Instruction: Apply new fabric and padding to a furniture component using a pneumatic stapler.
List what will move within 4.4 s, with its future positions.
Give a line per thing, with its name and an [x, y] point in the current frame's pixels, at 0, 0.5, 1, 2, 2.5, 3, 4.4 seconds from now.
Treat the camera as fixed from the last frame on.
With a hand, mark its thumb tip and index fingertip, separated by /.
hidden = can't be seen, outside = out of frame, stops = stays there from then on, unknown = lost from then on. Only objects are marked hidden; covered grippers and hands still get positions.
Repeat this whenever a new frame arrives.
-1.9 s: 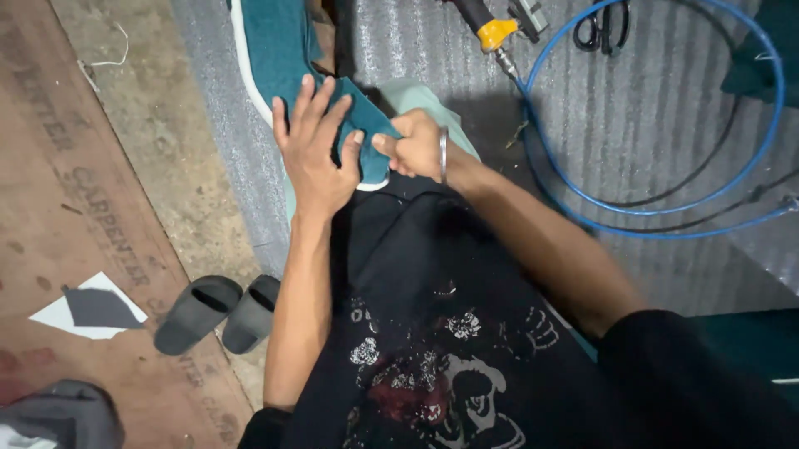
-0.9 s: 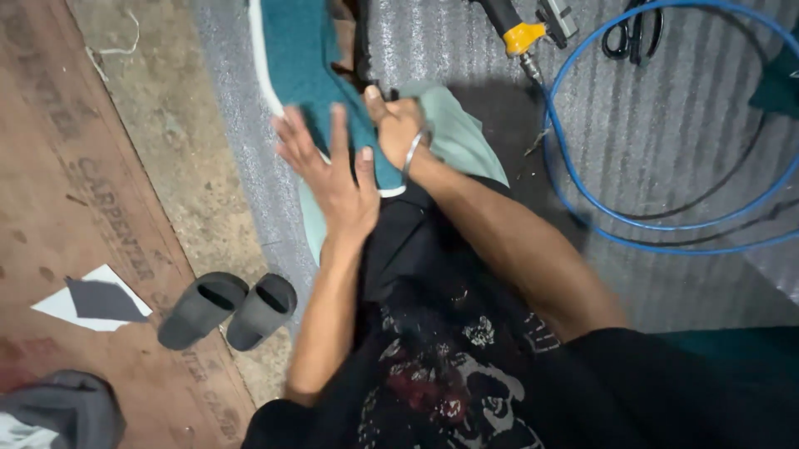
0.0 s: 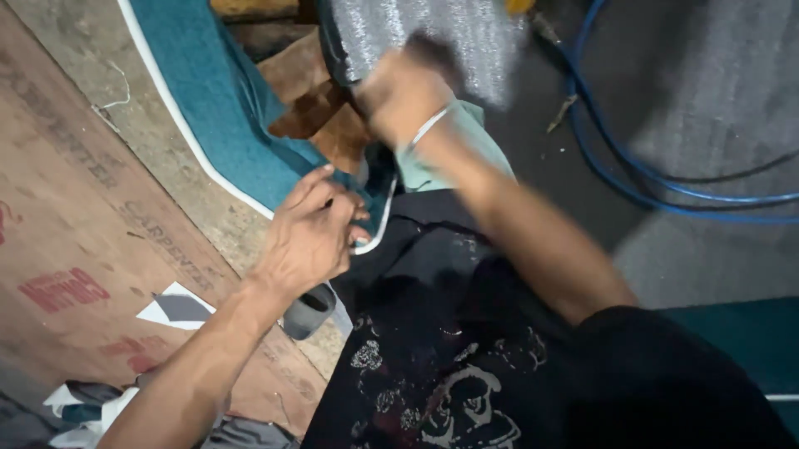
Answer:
teal upholstered curved armrest with white piping: [231, 87] [198, 90] [187, 99] [274, 136] [321, 101] [265, 106] [208, 95]
yellow pneumatic stapler: [518, 5] [552, 20] [463, 180] [537, 45] [537, 45] [537, 45] [434, 212]
left hand: [356, 229]/[355, 211] [351, 230]/[345, 206] [367, 230]/[349, 167] [295, 252]/[259, 235] [292, 178]/[310, 154] [335, 259]/[339, 241] [347, 253]/[355, 145]
right hand: [375, 102]/[379, 86] outside [489, 210]/[481, 209] [361, 199]/[359, 179] [388, 140]/[393, 113] [352, 158]/[365, 127] [455, 251]/[409, 223]

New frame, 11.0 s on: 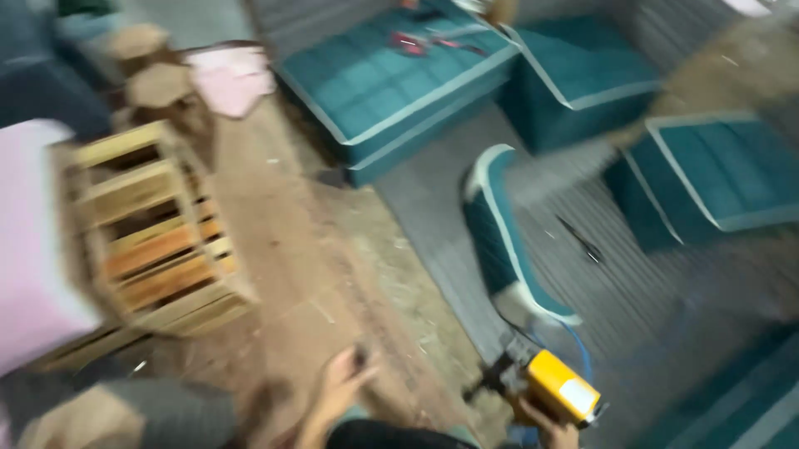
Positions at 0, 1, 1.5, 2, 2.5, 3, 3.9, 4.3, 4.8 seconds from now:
teal upholstered curved armrest with white piping: [502, 237] [502, 237] [502, 237] [532, 273] [548, 273] [534, 289] [526, 272] [510, 262] [514, 262]
yellow pneumatic stapler: [549, 387] outside outside outside [753, 274] [753, 274] [742, 281] [725, 278] [703, 248]
left hand: [371, 376]/[366, 359] outside outside [606, 297]/[570, 290] [616, 276]/[580, 271] [570, 303]/[567, 302] [663, 269]/[650, 258] [666, 270]/[646, 251] [668, 268]/[642, 234]
right hand: [560, 444]/[562, 414] outside outside outside [662, 267]/[653, 272] [617, 280]/[630, 294] [709, 308]/[720, 294] [735, 303]/[753, 304] [726, 265]/[718, 271]

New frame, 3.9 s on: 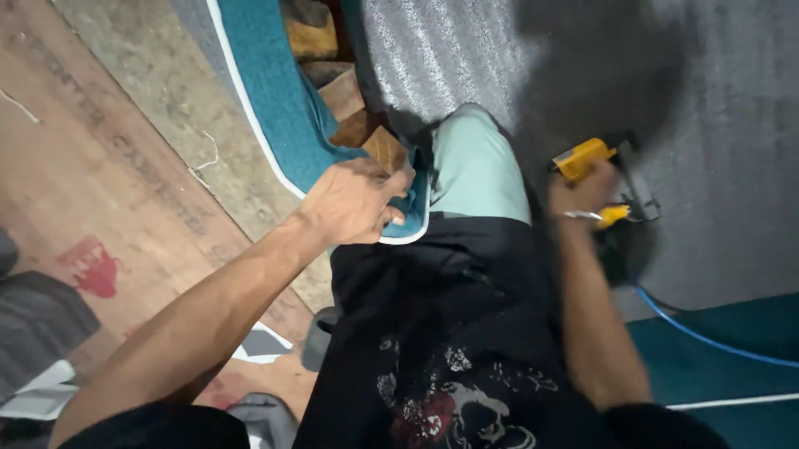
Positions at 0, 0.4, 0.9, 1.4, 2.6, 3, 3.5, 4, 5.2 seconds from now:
teal upholstered curved armrest with white piping: [281, 81] [230, 75] [240, 74] [244, 62] outside [357, 12] [421, 47] [381, 63] [373, 118]
yellow pneumatic stapler: [599, 178] [606, 144] [470, 219] [446, 184] hidden hidden [607, 180] stops
left hand: [402, 218]/[400, 185] [393, 231]/[394, 177] [391, 237]/[397, 144] [389, 225]/[371, 114] [315, 216]/[227, 188] [353, 280]/[302, 257] outside [297, 123]/[272, 77] outside
right hand: [548, 176]/[580, 161] [588, 177]/[617, 178] [482, 256]/[473, 253] [458, 212]/[438, 204] [601, 153]/[628, 119] [377, 2]/[374, 19] [391, 2]/[372, 9] [351, 51]/[372, 36] [386, 29]/[358, 21]

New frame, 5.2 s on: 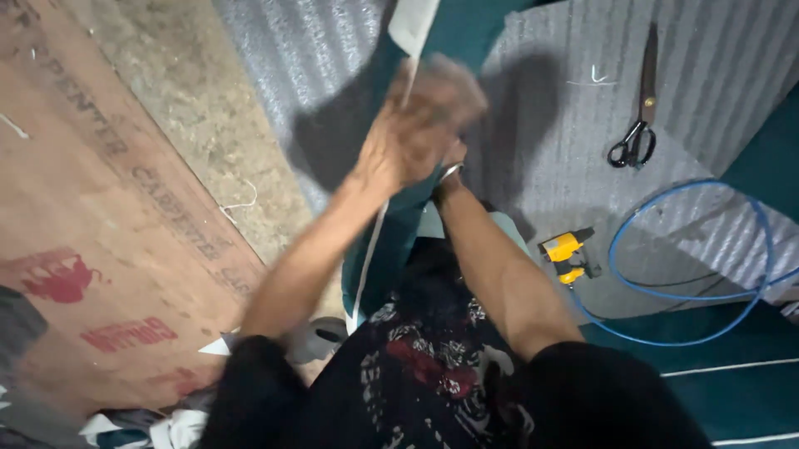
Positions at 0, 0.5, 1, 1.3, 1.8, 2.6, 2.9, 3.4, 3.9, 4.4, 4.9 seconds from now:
teal upholstered curved armrest with white piping: [399, 175] [407, 138] [419, 121] [404, 115] [394, 123] [397, 155] [387, 130] [410, 154] [405, 163] [387, 147] [383, 139]
yellow pneumatic stapler: [567, 257] [567, 257] [567, 257] [567, 257] [567, 257] [567, 257] [567, 257] [567, 257] [582, 272] [447, 73] [472, 73]
left hand: [447, 136]/[444, 91] [451, 132]/[457, 74] [437, 113]/[411, 66] outside [407, 27]/outside [383, 72]/[369, 18] [432, 89]/[402, 17] [398, 85]/[373, 18] [393, 78]/[366, 5] [385, 63]/outside [395, 72]/outside
right hand: [444, 120]/[421, 107] [432, 106]/[412, 92] [464, 30]/[436, 42] [471, 34]/[454, 47] [429, 79]/[444, 72] [436, 110]/[445, 114] [411, 90]/[416, 92] [516, 148]/[534, 143] [563, 278]/[586, 277] [439, 106]/[438, 76] [468, 106]/[474, 86]

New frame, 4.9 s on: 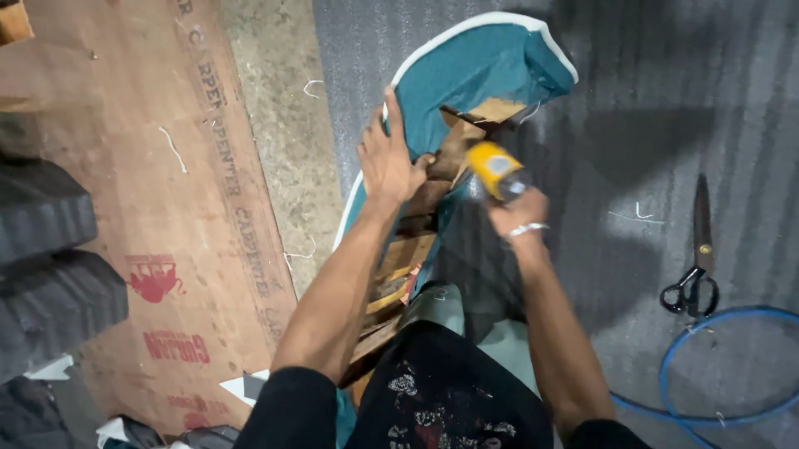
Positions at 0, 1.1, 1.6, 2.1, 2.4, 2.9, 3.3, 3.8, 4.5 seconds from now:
teal upholstered curved armrest with white piping: [406, 212] [415, 226] [423, 215] [426, 228] [427, 212] [426, 203] [426, 207] [452, 219] [431, 220]
yellow pneumatic stapler: [499, 172] [540, 239] [540, 239] [540, 239] [540, 239] [540, 239] [540, 239] [559, 218] [469, 281]
left hand: [429, 160]/[384, 92] [388, 189]/[395, 165] [411, 175]/[408, 138] [413, 170]/[404, 174] [380, 253]/[374, 256] [397, 220]/[394, 215] [440, 237]/[463, 232] [458, 234]/[470, 224] [417, 250]/[485, 211]
right hand: [494, 198]/[503, 182] [466, 190]/[468, 204] [458, 201]/[469, 204] [475, 194]/[479, 199] [463, 187]/[475, 190] [450, 185]/[467, 190] [442, 186]/[446, 180] [538, 244]/[562, 232] [477, 293]/[458, 289]

